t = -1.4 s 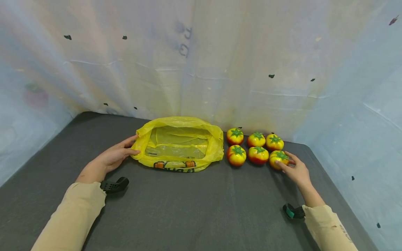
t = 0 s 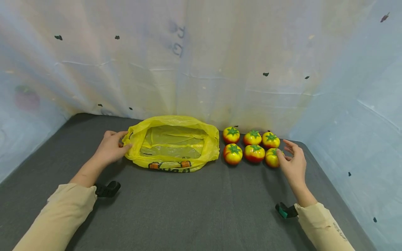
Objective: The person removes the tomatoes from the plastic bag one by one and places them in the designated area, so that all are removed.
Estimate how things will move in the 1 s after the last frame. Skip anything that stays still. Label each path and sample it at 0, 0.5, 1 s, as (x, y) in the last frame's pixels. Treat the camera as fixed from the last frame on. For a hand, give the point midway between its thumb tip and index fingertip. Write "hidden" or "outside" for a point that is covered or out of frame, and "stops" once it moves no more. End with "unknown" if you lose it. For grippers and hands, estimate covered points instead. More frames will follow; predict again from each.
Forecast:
right hand: (279, 145) (270, 146) (256, 148)

